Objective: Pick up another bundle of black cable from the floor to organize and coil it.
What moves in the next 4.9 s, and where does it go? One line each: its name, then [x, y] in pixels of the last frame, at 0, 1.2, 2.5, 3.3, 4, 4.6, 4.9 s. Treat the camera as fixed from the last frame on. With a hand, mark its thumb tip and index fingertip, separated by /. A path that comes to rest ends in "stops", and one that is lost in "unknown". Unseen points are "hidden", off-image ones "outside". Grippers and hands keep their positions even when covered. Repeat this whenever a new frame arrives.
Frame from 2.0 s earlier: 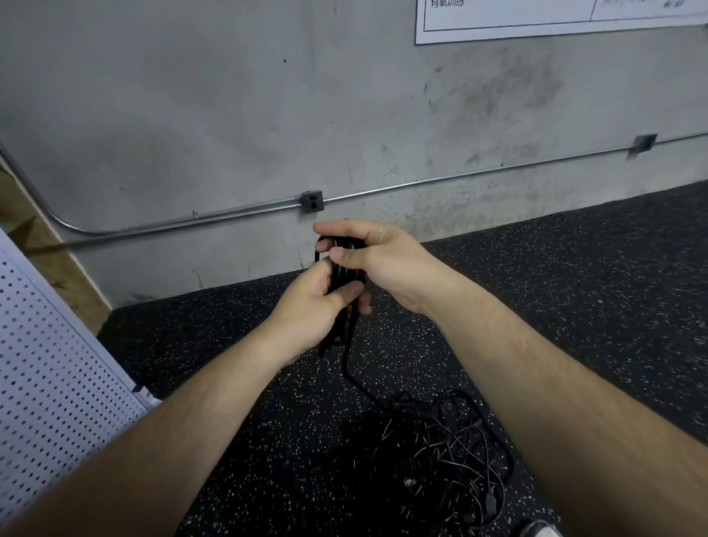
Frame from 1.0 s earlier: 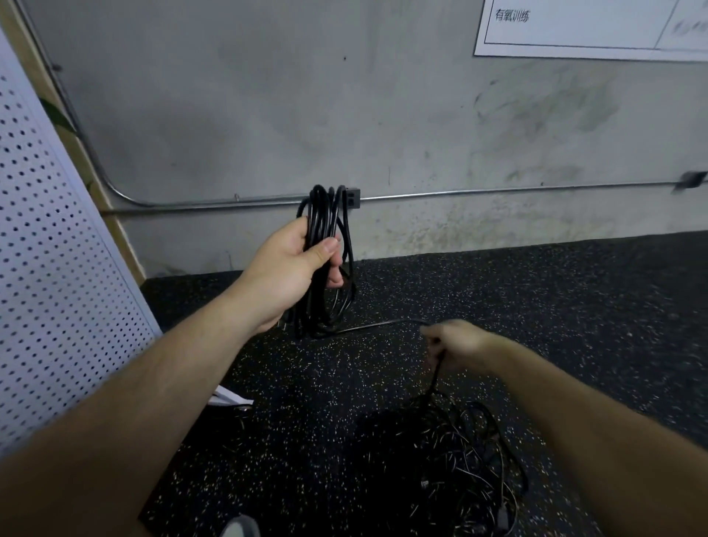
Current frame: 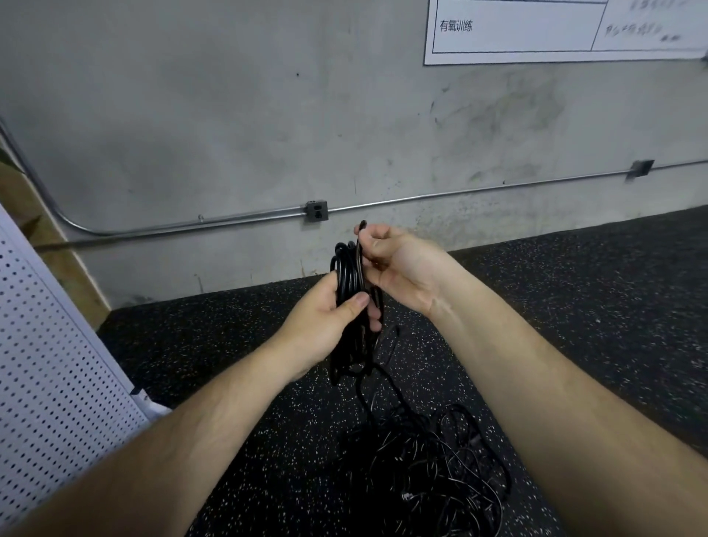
coiled black power cable: [354, 308] [294, 278] [366, 297] [262, 249] [320, 285] [356, 297] [368, 300]
left hand: [361, 297]/[368, 288] [302, 272]/[311, 270] [373, 312]/[377, 316] [266, 255]/[271, 259] [327, 298]/[338, 295] [362, 300]/[365, 310] [386, 320]/[383, 328]
right hand: [355, 239]/[354, 232] [463, 309]/[475, 285] [346, 231]/[343, 251] [360, 358]/[369, 379] [347, 211]/[347, 223] [375, 222]/[382, 251] [359, 231]/[347, 245]

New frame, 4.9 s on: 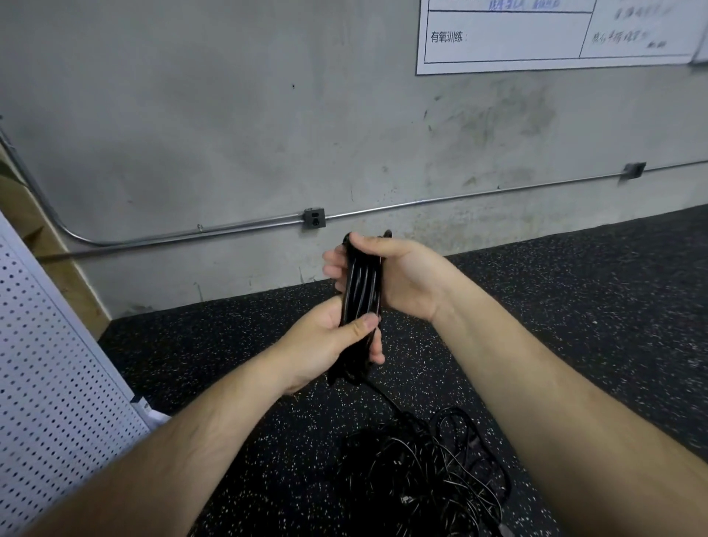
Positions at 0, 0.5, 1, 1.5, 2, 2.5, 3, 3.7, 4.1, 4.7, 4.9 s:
coiled black power cable: [360, 304] [354, 296] [292, 252] [234, 258] [315, 292] [352, 313] [355, 312] [357, 292] [333, 280] [249, 254] [236, 254]
left hand: [377, 323]/[374, 331] [371, 318]/[375, 309] [307, 273]/[312, 266] [249, 282]/[254, 277] [323, 320]/[333, 311] [360, 329]/[364, 327] [368, 336]/[369, 333] [370, 355]/[373, 318] [342, 304]/[345, 295] [261, 273]/[268, 263] [251, 273]/[258, 263]
right hand: [349, 238]/[338, 251] [339, 239]/[329, 248] [353, 388]/[359, 382] [366, 323]/[367, 336] [347, 206]/[343, 221] [387, 214]/[384, 230] [337, 262]/[327, 269] [341, 229]/[333, 239] [342, 281]/[332, 284] [317, 428]/[316, 412] [304, 424]/[307, 381]

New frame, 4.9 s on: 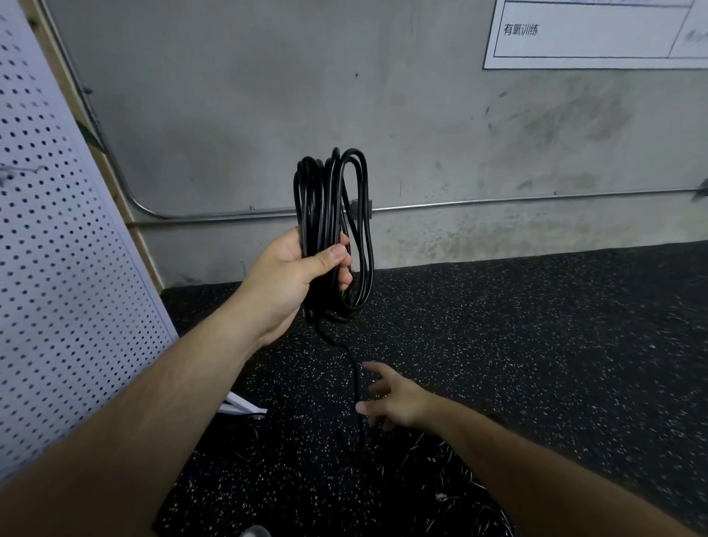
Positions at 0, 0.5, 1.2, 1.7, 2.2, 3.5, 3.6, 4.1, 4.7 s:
coiled black power cable: [329, 233] [343, 254] [417, 292] [410, 281] [385, 269] [431, 320] [430, 313] [417, 322] [435, 322]
left hand: [340, 252]/[347, 243] [350, 280]/[356, 271] [422, 308]/[436, 300] [428, 305]/[432, 295] [404, 291]/[408, 281] [433, 285]/[369, 242] [435, 289]/[357, 257] [414, 289]/[417, 284] [441, 322]/[444, 304]
right hand: [358, 407]/[360, 366] [399, 325]/[397, 336] [430, 254]/[422, 261] [444, 243]/[434, 268] [423, 303]/[421, 309] [425, 289]/[433, 284] [431, 284]/[452, 278] [417, 281]/[436, 293] [420, 283]/[414, 275]

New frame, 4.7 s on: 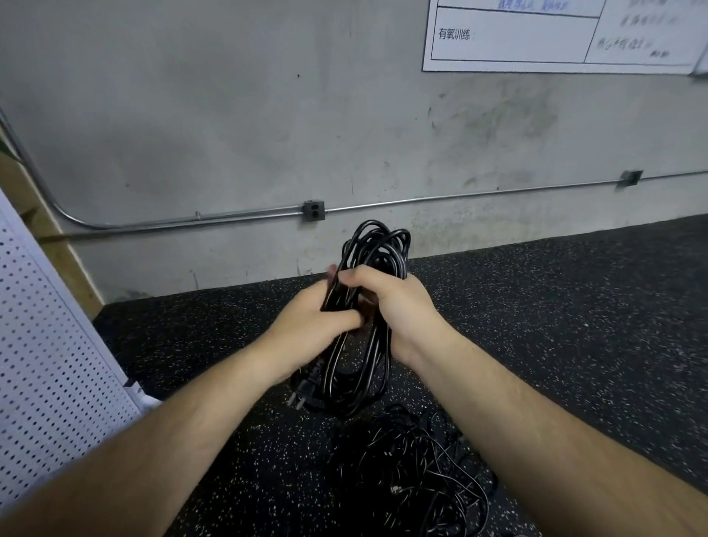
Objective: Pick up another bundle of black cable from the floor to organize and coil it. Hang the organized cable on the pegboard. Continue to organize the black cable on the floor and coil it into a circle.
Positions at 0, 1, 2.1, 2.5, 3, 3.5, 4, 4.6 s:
coiled black power cable: [360, 319] [342, 319] [187, 342] [167, 407] [163, 500] [142, 509] [157, 486] [157, 486]
left hand: [364, 318]/[369, 301] [356, 315]/[359, 319] [192, 338]/[198, 348] [177, 407]/[198, 418] [169, 526]/[173, 519] [147, 523]/outside [206, 506]/[202, 502] [370, 486]/[372, 458]
right hand: [342, 281]/[339, 274] [323, 257]/[321, 275] [208, 353]/[196, 346] [182, 406]/[173, 404] [183, 511]/[185, 509] [158, 521]/[171, 485] [208, 495]/[207, 481] [380, 484]/[379, 475]

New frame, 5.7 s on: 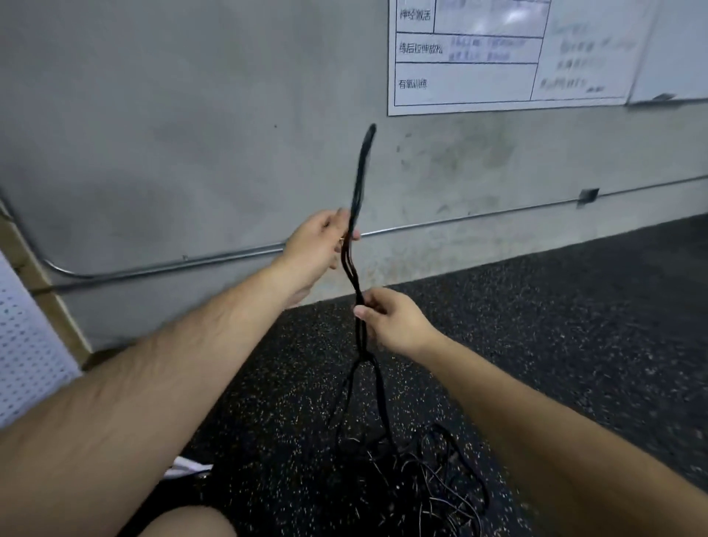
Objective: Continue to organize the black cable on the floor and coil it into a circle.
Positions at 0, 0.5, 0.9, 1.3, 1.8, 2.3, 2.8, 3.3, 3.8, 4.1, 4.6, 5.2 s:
loose tangled black cable: [355, 277] [358, 273] [355, 277] [364, 282] [368, 282] [371, 298] [376, 296] [367, 286] [374, 284] [369, 298] [391, 276] [372, 326]
left hand: [345, 213]/[352, 229] [356, 256]/[363, 266] [343, 218]/[352, 226] [343, 314]/[354, 315] [381, 324]/[391, 330] [376, 302]/[387, 311] [379, 322]/[381, 338] [374, 326]/[372, 344] [372, 327]/[369, 348] [370, 316]/[379, 311] [382, 338]/[382, 358] [360, 290]/[368, 290]
right hand: [357, 307]/[361, 314] [358, 250]/[364, 245] [355, 297]/[351, 317] [359, 239]/[349, 259] [380, 222]/[369, 236] [364, 267]/[360, 277] [380, 245]/[377, 253] [376, 247]/[373, 245] [393, 231]/[384, 240] [345, 303]/[350, 306] [398, 226]/[390, 240] [347, 336]/[356, 341]

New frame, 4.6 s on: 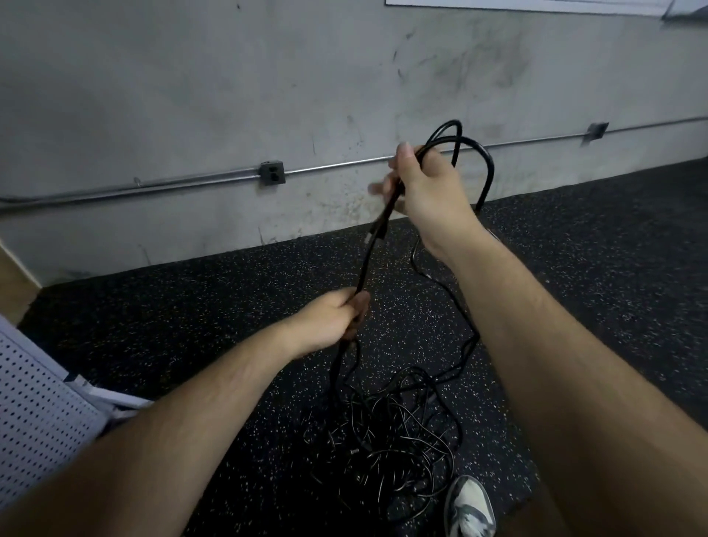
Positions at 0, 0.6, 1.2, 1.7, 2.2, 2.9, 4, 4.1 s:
loose tangled black cable: [387, 216] [359, 280] [351, 212] [329, 241] [321, 239] [367, 258] [359, 232] [361, 220]
left hand: [370, 293]/[369, 317] [346, 233]/[357, 234] [333, 274]/[343, 292] [328, 214]/[328, 216] [324, 194]/[338, 206] [365, 283]/[370, 284] [355, 271]/[361, 280] [343, 248]/[352, 262]
right hand: [401, 147]/[388, 167] [328, 292]/[338, 298] [337, 175]/[336, 194] [335, 221]/[338, 234] [320, 293]/[324, 297] [339, 203]/[332, 217] [326, 162]/[316, 182] [337, 188]/[339, 205]

